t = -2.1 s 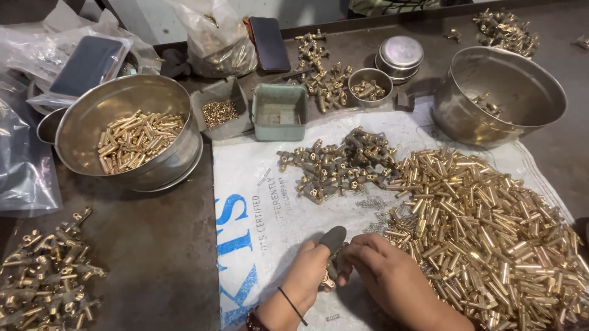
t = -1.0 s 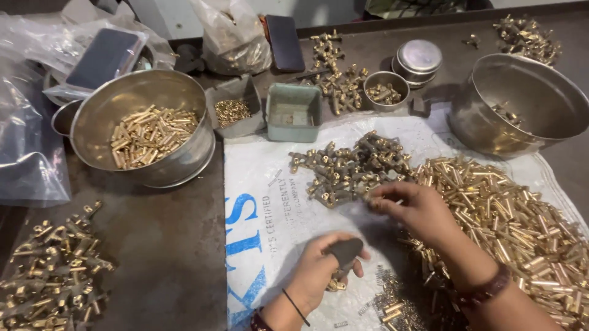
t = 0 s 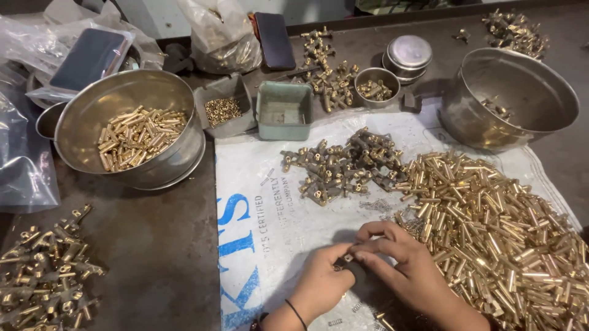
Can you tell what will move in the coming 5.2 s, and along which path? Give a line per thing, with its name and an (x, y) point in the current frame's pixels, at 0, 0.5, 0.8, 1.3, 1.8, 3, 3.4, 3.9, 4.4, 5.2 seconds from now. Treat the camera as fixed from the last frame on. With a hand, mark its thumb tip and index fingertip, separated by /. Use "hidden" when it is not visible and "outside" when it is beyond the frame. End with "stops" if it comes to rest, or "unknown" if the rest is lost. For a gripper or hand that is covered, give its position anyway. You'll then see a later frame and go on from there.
bunch of brass and dark plastic fittings: (345, 265) (337, 275) (346, 283) (353, 273) (337, 292) (339, 278) (335, 280) (336, 283) (328, 274) hidden
left hand: (355, 270)/(364, 255) (354, 258)/(360, 259) (363, 279)/(371, 275) (366, 285)/(368, 276) (356, 270)/(364, 276) (346, 241)/(358, 266) (340, 239)/(352, 258) (342, 248)/(353, 257) (331, 233)/(348, 259) (303, 216)/(312, 199)
right hand: (363, 260)/(360, 251) (411, 200)/(404, 191) (394, 218)/(394, 207) (373, 260)/(365, 259) (369, 278)/(365, 264) (397, 220)/(404, 211) (364, 276)/(356, 254) (358, 269)/(360, 261) (383, 248)/(382, 249) (392, 250)/(390, 242)

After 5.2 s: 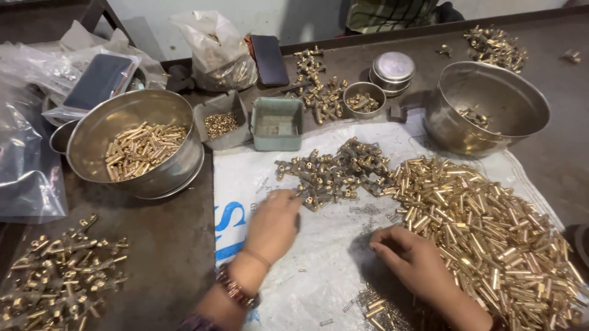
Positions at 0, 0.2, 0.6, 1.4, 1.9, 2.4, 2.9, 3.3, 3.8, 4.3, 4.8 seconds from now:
brass and dark plastic fitting: (307, 200) (304, 197) (312, 226) (348, 231) (342, 234) (339, 255) (343, 253) (341, 255) (345, 257) (339, 260) (333, 259)
left hand: (291, 219)/(299, 202) (296, 204)/(301, 199) (329, 241)/(316, 207) (347, 251)/(338, 239) (336, 252)/(344, 239) (343, 267)/(348, 247) (346, 267)/(354, 247) (342, 269)/(355, 255) (348, 272)/(354, 262) (340, 247)/(349, 263) (332, 241)/(343, 260)
right hand: (376, 249)/(375, 241) (383, 244)/(383, 240) (355, 202)/(360, 195) (362, 226)/(357, 219) (373, 221)/(369, 212) (354, 257)/(354, 248) (360, 253)/(354, 246) (368, 235)/(369, 222) (364, 243)/(355, 235) (380, 219)/(375, 210) (374, 226)/(370, 220)

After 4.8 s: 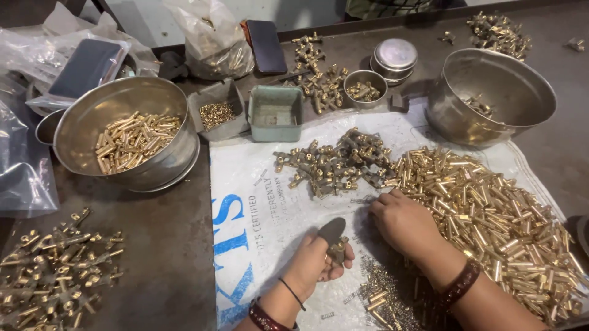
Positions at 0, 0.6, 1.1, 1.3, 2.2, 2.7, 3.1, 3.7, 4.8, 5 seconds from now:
left hand: (336, 233)/(347, 253) (328, 232)/(340, 246) (179, 250)/(161, 258) (245, 200)/(239, 185) (339, 274)/(350, 252) (348, 286)/(360, 264) (348, 280)/(359, 259) (352, 263)/(358, 251) (350, 281)/(361, 268) (355, 279)/(359, 272)
right hand: (379, 218)/(374, 212) (344, 250)/(347, 242) (389, 225)/(389, 224) (384, 210)/(385, 204) (357, 260)/(357, 249) (363, 274)/(351, 257) (363, 260)/(351, 256) (381, 242)/(379, 228) (358, 254)/(356, 248) (355, 258)/(350, 252)

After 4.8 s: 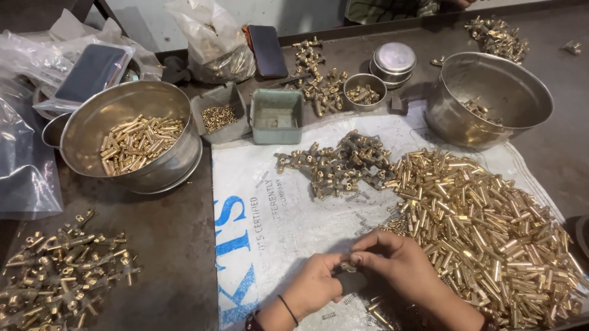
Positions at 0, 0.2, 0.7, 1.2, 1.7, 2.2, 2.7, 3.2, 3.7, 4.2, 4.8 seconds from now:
bunch of brass and dark plastic fittings: (349, 265) (343, 267) (341, 266) (339, 266) (337, 257) (335, 260) (341, 263) (341, 267) (335, 249) (337, 247) (338, 252)
left hand: (352, 282)/(363, 269) (357, 280)/(361, 273) (345, 272)/(352, 277) (342, 245)/(349, 267) (333, 235)/(348, 263) (330, 235)/(346, 256) (334, 243)/(344, 260) (338, 258)/(352, 242) (339, 263)/(345, 243) (339, 264)/(351, 244) (345, 268)/(357, 251)
right hand: (360, 255)/(357, 249) (357, 259)/(352, 253) (354, 255)/(346, 252) (376, 246)/(371, 237) (371, 246)/(374, 234) (351, 260)/(348, 251) (358, 237)/(360, 232) (379, 180)/(384, 175) (363, 218)/(361, 211) (363, 244)/(358, 240) (352, 253)/(350, 250)

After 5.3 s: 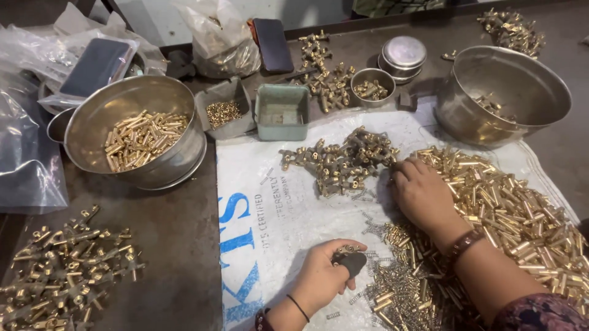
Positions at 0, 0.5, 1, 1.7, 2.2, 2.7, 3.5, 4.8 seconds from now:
bunch of brass and dark plastic fittings: (346, 252) (351, 252) (348, 256) (343, 275) (334, 260) (333, 266) hidden hidden
brass and dark plastic fitting: hidden hidden hidden hidden hidden hidden (286, 157) (339, 246)
left hand: (356, 265)/(366, 251) (360, 265)/(363, 260) (353, 269)/(364, 257) (353, 249)/(358, 272) (334, 238)/(346, 261) (329, 248)/(344, 257) (153, 244)/(136, 239) (354, 253)/(359, 246)
right hand: (395, 185)/(397, 177) (364, 240)/(356, 235) (360, 247)/(356, 242) (396, 213)/(400, 205) (371, 226)/(367, 222) (347, 257)/(345, 247) (414, 229)/(412, 222) (384, 211)/(381, 199)

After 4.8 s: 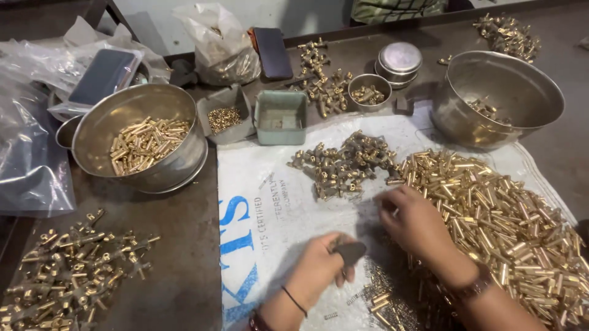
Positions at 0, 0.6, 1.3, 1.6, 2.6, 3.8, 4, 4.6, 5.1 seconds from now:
brass and dark plastic fitting: (337, 246) (343, 250) (344, 246) (343, 248) (349, 269) (336, 258) (337, 259) (336, 254) (340, 263)
left hand: (352, 253)/(357, 246) (352, 263)/(361, 253) (355, 260)/(357, 246) (355, 260)/(360, 250) (352, 249)/(360, 271) (337, 233)/(347, 260) (333, 243)/(346, 250) (329, 228)/(349, 258) (342, 247)/(352, 259)
right hand: (382, 212)/(378, 200) (377, 250)/(372, 231) (399, 181)/(397, 175) (378, 203)/(379, 197) (405, 233)/(402, 225) (350, 260)/(349, 251) (353, 262)/(351, 251) (367, 245)/(367, 237) (386, 174)/(396, 162)

